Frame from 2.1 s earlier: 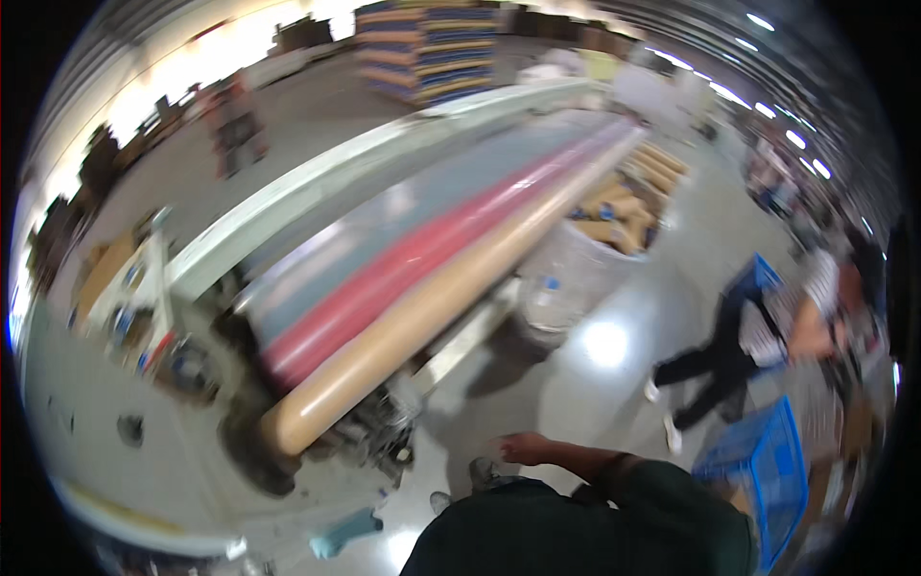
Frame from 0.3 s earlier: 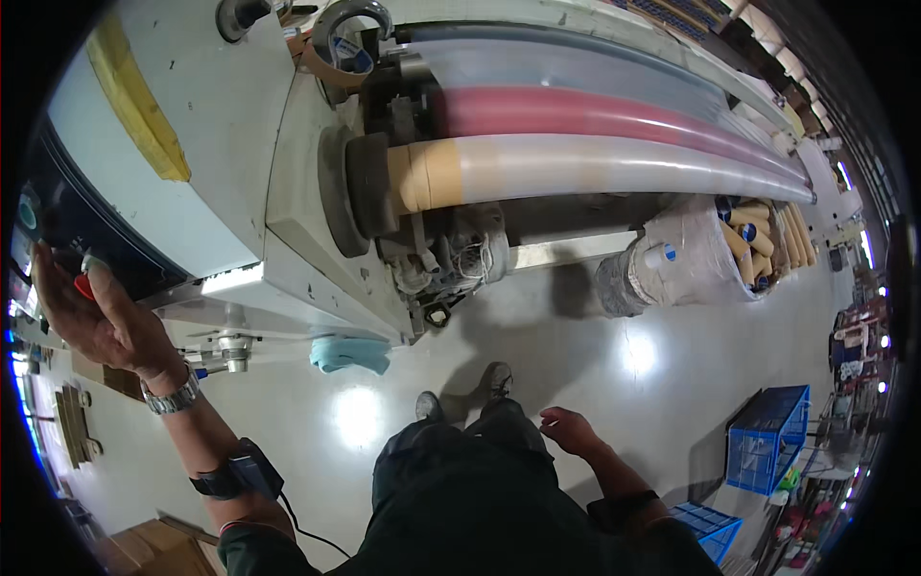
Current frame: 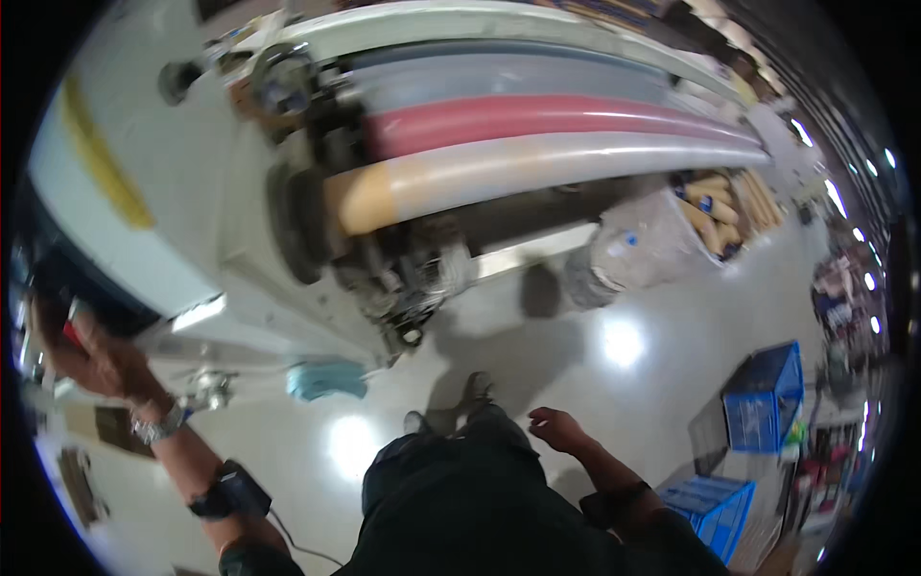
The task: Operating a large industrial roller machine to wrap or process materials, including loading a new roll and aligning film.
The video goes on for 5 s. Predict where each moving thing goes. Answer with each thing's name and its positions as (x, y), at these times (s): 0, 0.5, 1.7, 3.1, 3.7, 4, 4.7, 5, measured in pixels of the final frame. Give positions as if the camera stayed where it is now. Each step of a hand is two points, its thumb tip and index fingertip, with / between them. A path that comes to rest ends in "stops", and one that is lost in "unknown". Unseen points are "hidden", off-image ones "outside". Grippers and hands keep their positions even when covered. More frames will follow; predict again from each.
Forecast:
right hand: (531, 432)/(532, 418) (531, 452)/(532, 445) (550, 447)/(543, 440) (549, 447)/(537, 439) (548, 450)/(540, 440) (550, 452)/(541, 440) (534, 447)/(527, 437) (544, 449)/(537, 439)

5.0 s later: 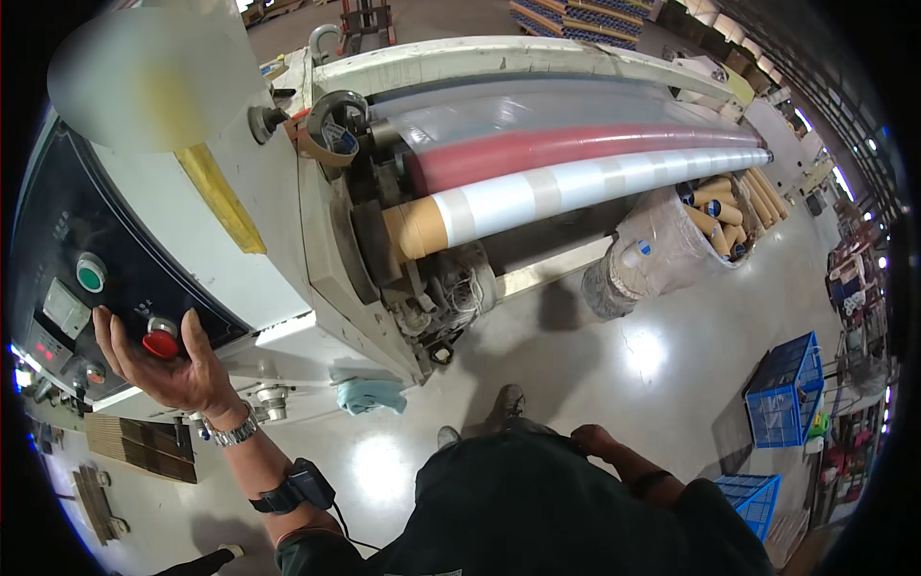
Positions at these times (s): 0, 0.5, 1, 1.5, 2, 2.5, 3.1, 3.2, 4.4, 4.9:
left hand: (182, 303)/(113, 320) (145, 360)/(97, 351) (125, 353)/(102, 356) (129, 357)/(107, 353) (120, 355)/(106, 348) stops

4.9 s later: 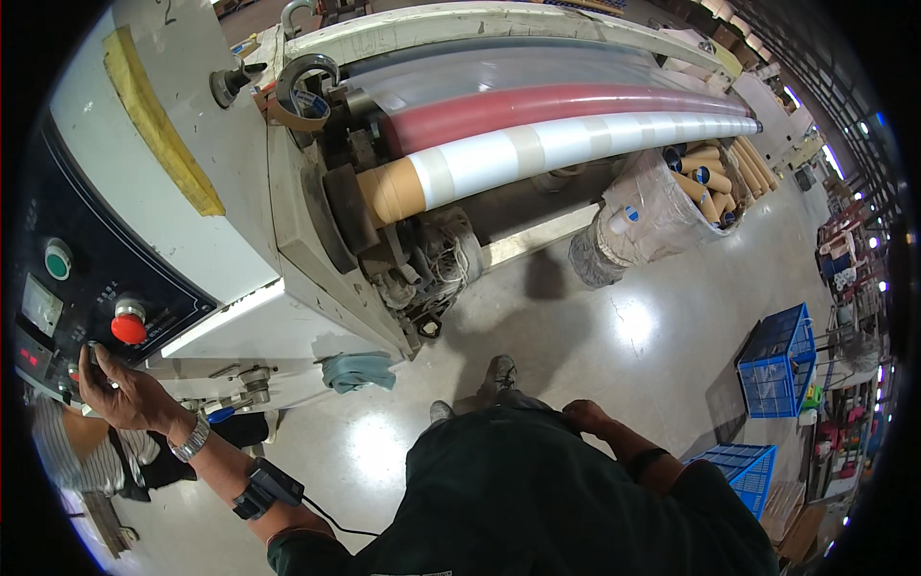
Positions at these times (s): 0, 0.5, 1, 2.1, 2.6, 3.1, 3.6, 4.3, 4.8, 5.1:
left hand: (96, 347)/(85, 346) (94, 349)/(85, 348) (112, 371)/(86, 380) (117, 360)/(98, 317) (112, 351)/(98, 313) stops

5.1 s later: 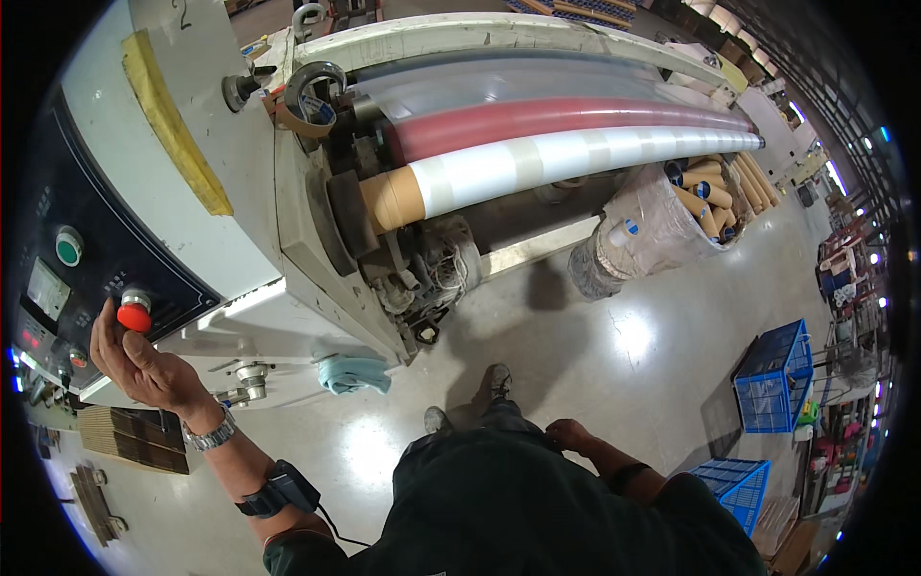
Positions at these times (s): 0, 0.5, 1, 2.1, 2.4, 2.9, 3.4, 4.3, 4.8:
left hand: (119, 338)/(107, 300) (118, 346)/(107, 303) (122, 326)/(107, 299) (140, 316)/(108, 306) (170, 305)/(114, 303) (147, 382)/(105, 387) (171, 425)/(184, 417) (265, 535)/(274, 533) (167, 465)/(178, 467)
right hand: (553, 447)/(544, 437) (549, 437)/(546, 436) (552, 445)/(542, 438) (532, 424)/(533, 421) (529, 409)/(528, 412) (542, 409)/(540, 408) (509, 401)/(509, 401) (350, 416)/(357, 417) (301, 443)/(308, 445)

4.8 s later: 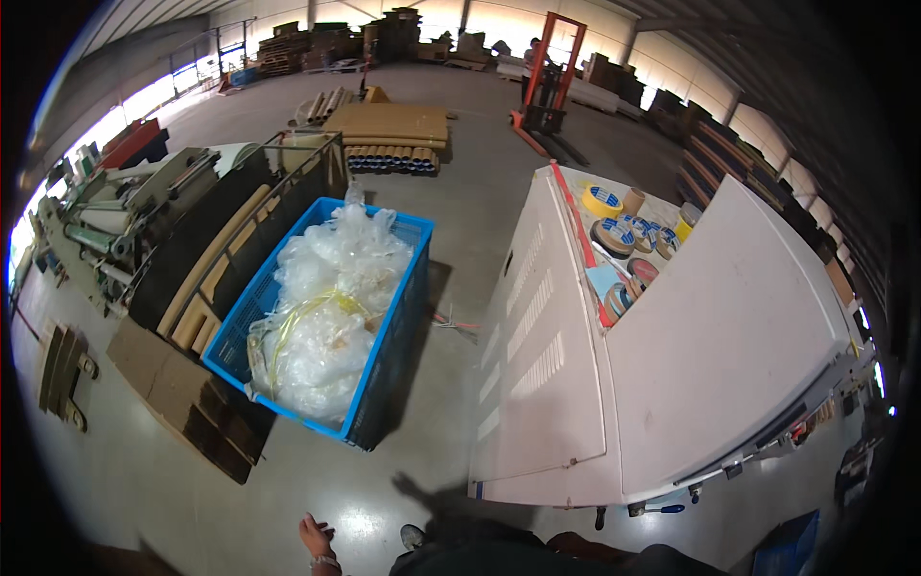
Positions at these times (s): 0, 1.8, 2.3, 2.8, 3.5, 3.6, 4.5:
left hand: (306, 514)/(315, 518) (438, 233)/(437, 238) (449, 179)/(447, 184) (502, 168)/(499, 173) (580, 189)/(578, 192) (593, 192)/(591, 195) (659, 248)/(655, 250)
right hand: (546, 541)/(544, 543) (465, 376)/(461, 385) (475, 273)/(473, 277) (502, 246)/(501, 250) (602, 225)/(601, 230) (604, 229)/(603, 234) (663, 212)/(656, 215)

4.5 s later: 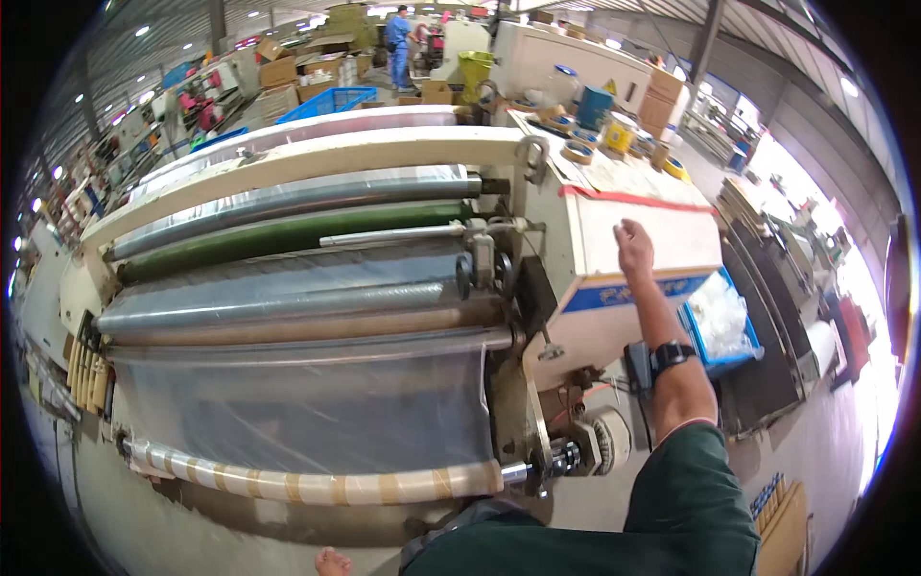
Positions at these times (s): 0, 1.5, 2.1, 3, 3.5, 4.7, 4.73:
yellow utility knife: hidden (294, 458) (160, 395) (136, 400) (134, 401) (345, 416) (357, 417)
clear plastic film sheet: (302, 410) (302, 410) (302, 410) (208, 393) (225, 405) (337, 410) (343, 411)
left hand: (331, 550)/(338, 551) outside (134, 462)/(136, 462) (143, 409)/(145, 411) (148, 415)/(148, 412) (189, 454)/(186, 448) (211, 463)/(209, 456)
right hand: (616, 231)/(624, 227) (289, 455)/(293, 453) (163, 397)/(167, 393) (138, 399)/(140, 398) (136, 405)/(137, 403) (355, 424)/(356, 421) (365, 424)/(366, 420)

